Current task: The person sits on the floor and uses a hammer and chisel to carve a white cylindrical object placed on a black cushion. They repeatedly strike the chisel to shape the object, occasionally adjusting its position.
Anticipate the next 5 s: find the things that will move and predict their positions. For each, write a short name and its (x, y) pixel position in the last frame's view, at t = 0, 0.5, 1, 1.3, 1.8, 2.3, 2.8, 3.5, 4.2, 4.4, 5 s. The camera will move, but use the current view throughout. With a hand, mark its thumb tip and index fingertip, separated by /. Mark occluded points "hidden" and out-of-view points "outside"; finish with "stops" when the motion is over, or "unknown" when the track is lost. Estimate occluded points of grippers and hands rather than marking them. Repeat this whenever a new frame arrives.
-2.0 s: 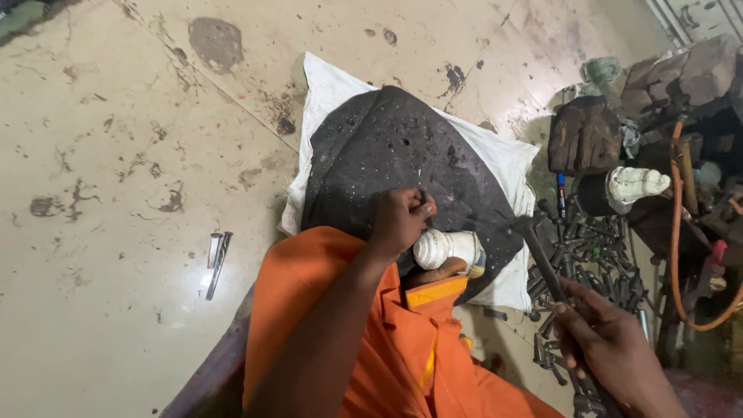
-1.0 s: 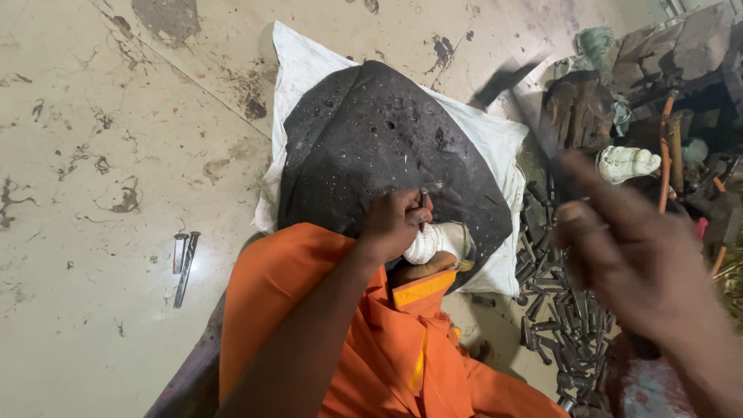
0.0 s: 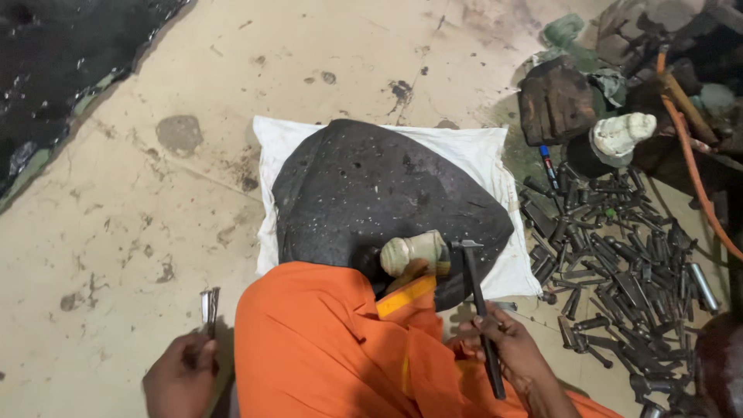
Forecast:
dark metal hammer: (478, 304) (496, 271) (490, 225) (467, 223) (497, 208) (465, 259) (466, 277) (489, 234) (440, 209) (452, 191) (464, 255)
steel chisel with shiny head: hidden (388, 228) (397, 233) (395, 223) (406, 233) (407, 243) (406, 248) (378, 248) (392, 216) (401, 217) (407, 233)
left hand: (212, 342)/(201, 337) (416, 246)/(398, 236) (404, 234)/(406, 234) (397, 231)/(402, 224) (418, 242)/(410, 234) (426, 252)/(412, 239) (418, 252)/(417, 242) (383, 247)/(386, 239) (400, 219)/(400, 219) (403, 214)/(405, 218) (420, 249)/(410, 227)
right hand: (484, 319)/(477, 310) (510, 314)/(512, 278) (524, 300)/(519, 249) (509, 277)/(490, 223) (528, 284)/(512, 234) (521, 321)/(496, 270) (531, 327)/(512, 291) (467, 270)/(467, 249) (439, 232)/(449, 227) (473, 231)/(478, 201) (511, 309)/(490, 262)

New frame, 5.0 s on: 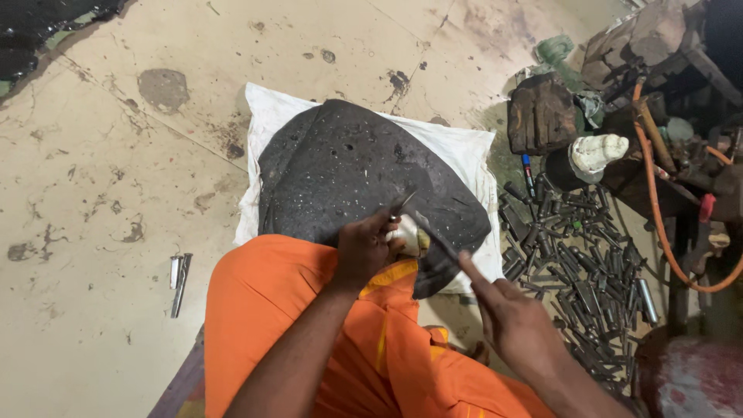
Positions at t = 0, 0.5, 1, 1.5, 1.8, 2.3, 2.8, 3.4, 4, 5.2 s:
dark metal hammer: (446, 247) (451, 263) (448, 210) (413, 212) (446, 203) (484, 174) (445, 226) (442, 245) (517, 258) (478, 268)
steel chisel with shiny head: (391, 222) (387, 231) (368, 223) (378, 211) (390, 209) (392, 213) (389, 217) (393, 222) (379, 208) (397, 211)
left hand: (402, 238)/(395, 216) (401, 237)/(390, 232) (377, 224)/(381, 218) (384, 215)/(389, 209) (397, 207)/(396, 208) (394, 211)/(396, 213) (390, 223)/(395, 216) (386, 233)/(397, 219) (375, 213)/(383, 209) (394, 219)/(394, 210)
right hand: (484, 302)/(470, 256) (482, 311)/(470, 272) (430, 239)/(429, 223) (418, 238)/(424, 239) (451, 243)/(459, 213) (508, 248)/(500, 200) (488, 272)/(469, 226) (485, 292)/(469, 252) (509, 306)/(529, 268) (477, 307)/(486, 275)

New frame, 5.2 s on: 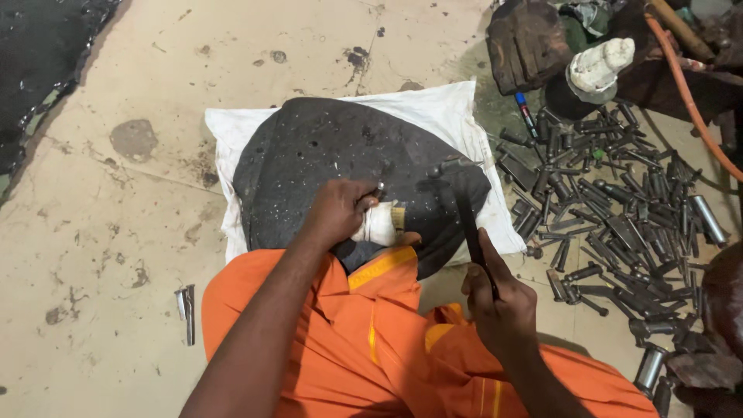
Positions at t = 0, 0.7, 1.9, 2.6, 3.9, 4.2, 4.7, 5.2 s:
dark metal hammer: (470, 230) (453, 259) (461, 265) (476, 237) (417, 192) (408, 159) (425, 166) (417, 171)
white carved cylindrical piece: (378, 223) (378, 223) (378, 223) (378, 223) (375, 221) (380, 208) stops
steel chisel with shiny head: (378, 192) (378, 207) (380, 226) (382, 193) (325, 204) (331, 199) (339, 204) (321, 201)
left hand: (378, 201)/(376, 191) (372, 215)/(377, 202) (369, 239)/(383, 226) (381, 205)/(377, 198) (332, 209)/(333, 208) (331, 202)/(334, 202) (344, 212)/(343, 210) (323, 205)/(326, 203)
right hand: (477, 271)/(481, 235) (463, 285)/(460, 270) (468, 301)/(468, 281) (491, 279)/(497, 248) (413, 221)/(414, 215) (406, 186)/(417, 183) (408, 195)/(417, 194) (407, 197)/(415, 196)

